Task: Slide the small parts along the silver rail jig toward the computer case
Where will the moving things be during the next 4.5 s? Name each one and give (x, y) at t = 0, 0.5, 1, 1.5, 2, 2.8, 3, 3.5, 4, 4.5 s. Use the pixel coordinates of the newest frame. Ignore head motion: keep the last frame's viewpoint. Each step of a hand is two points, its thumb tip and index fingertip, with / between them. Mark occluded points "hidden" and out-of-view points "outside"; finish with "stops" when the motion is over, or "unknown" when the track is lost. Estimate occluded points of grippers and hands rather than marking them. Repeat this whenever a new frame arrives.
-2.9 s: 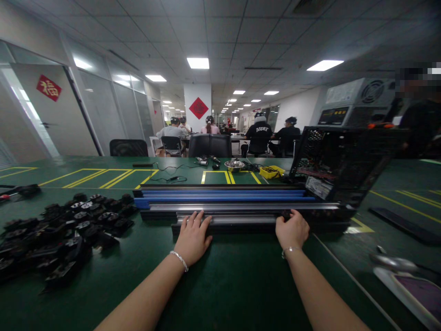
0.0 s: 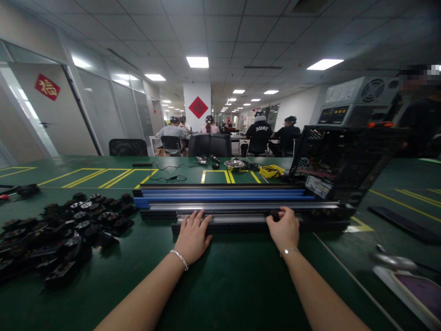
small black plastic part with metal insert: (276, 215) (274, 215) (271, 216) (269, 215) (265, 216) (263, 215) (261, 215) (259, 215) (256, 216) (252, 216)
right hand: (272, 217)/(280, 209) (271, 217)/(278, 209) (268, 217)/(274, 209) (265, 217)/(271, 210) (263, 217)/(268, 210) (261, 217)/(266, 210) (260, 217)/(265, 210) (259, 218)/(263, 209) (258, 218)/(260, 210) (259, 219)/(258, 210)

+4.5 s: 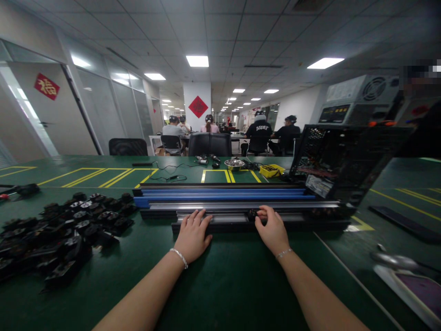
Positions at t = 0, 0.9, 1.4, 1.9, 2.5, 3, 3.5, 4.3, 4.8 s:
small black plastic part with metal insert: (252, 215) (246, 215) (242, 215) (239, 215) (236, 215) (233, 216) (230, 216) (224, 215) (221, 215)
left hand: (210, 235)/(212, 217) (209, 235)/(212, 217) (210, 235)/(212, 217) (209, 235)/(212, 217) (209, 235)/(212, 217) (209, 235)/(212, 217) (209, 235)/(211, 219) (210, 236)/(216, 220) (216, 237)/(226, 219)
right hand: (259, 218)/(259, 210) (256, 219)/(251, 217) (253, 221)/(247, 217) (251, 223)/(244, 221) (248, 225)/(240, 221) (244, 228)/(237, 221) (242, 231)/(234, 220) (238, 236)/(228, 220) (237, 237)/(227, 217)

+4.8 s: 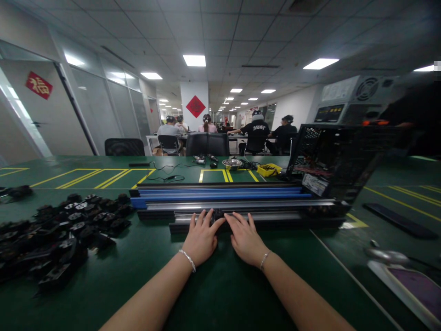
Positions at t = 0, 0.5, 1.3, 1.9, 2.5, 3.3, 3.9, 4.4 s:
small black plastic part with metal insert: (218, 214) (216, 214) (210, 214) (207, 214) (203, 213) (196, 214) (193, 215) (189, 214)
left hand: (214, 237)/(224, 218) (215, 236)/(224, 216) (215, 232)/(217, 216) (215, 232)/(216, 214) (209, 227)/(211, 214) (201, 222)/(203, 216) (201, 224)/(201, 217) (197, 225)/(196, 217)

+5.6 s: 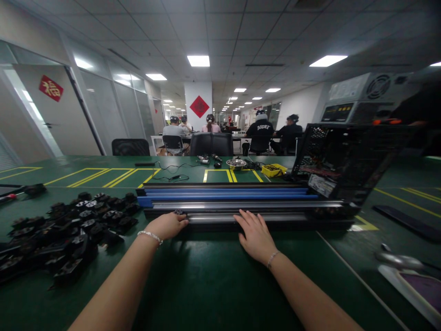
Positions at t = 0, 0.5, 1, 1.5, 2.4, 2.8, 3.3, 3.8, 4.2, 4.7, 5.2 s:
small black plastic part with metal insert: (181, 214) (152, 208) hidden hidden hidden hidden hidden hidden hidden hidden hidden
small black plastic part with metal insert: hidden hidden hidden (310, 215) (309, 214) (308, 213) (307, 213) (306, 213) (303, 214) (302, 214) (297, 213)
left hand: (187, 221)/(186, 217) (164, 214)/(163, 214) unknown
right hand: (243, 233)/(234, 217) (243, 233)/(234, 217) (242, 233)/(234, 217) (302, 216)/(320, 210) (299, 216)/(319, 210) (299, 216)/(317, 210) (299, 215)/(314, 210) (300, 216)/(310, 210) (299, 216)/(305, 211) (297, 216)/(303, 210) (293, 215)/(302, 208)

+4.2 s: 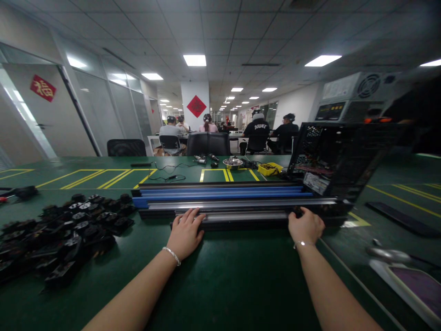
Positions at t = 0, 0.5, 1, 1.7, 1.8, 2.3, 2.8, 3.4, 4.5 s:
small black plastic part with metal insert: (298, 211) (296, 212) (292, 211) (288, 211) (287, 211) (284, 211) (280, 212) (277, 212) (270, 212)
right hand: (293, 214)/(299, 209) (291, 213)/(298, 207) (287, 213)/(296, 206) (283, 213)/(292, 206) (282, 213)/(291, 206) (280, 213)/(288, 205) (276, 213)/(283, 205) (274, 213)/(280, 205) (267, 213)/(273, 205)

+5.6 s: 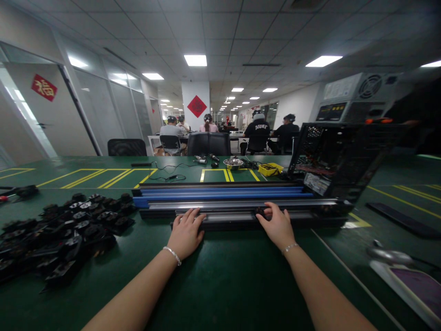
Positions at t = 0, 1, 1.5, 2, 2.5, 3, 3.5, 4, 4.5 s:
small black plastic part with metal insert: (260, 212) (251, 213) (244, 213) (239, 214) (234, 214) (230, 215) (225, 215) (219, 214) (217, 214)
right hand: (260, 215)/(264, 205) (256, 217)/(256, 208) (252, 220)/(250, 210) (247, 224)/(243, 213) (244, 227)/(239, 214) (241, 229)/(235, 215) (238, 232)/(231, 216) (237, 235)/(225, 215) (240, 231)/(233, 211)

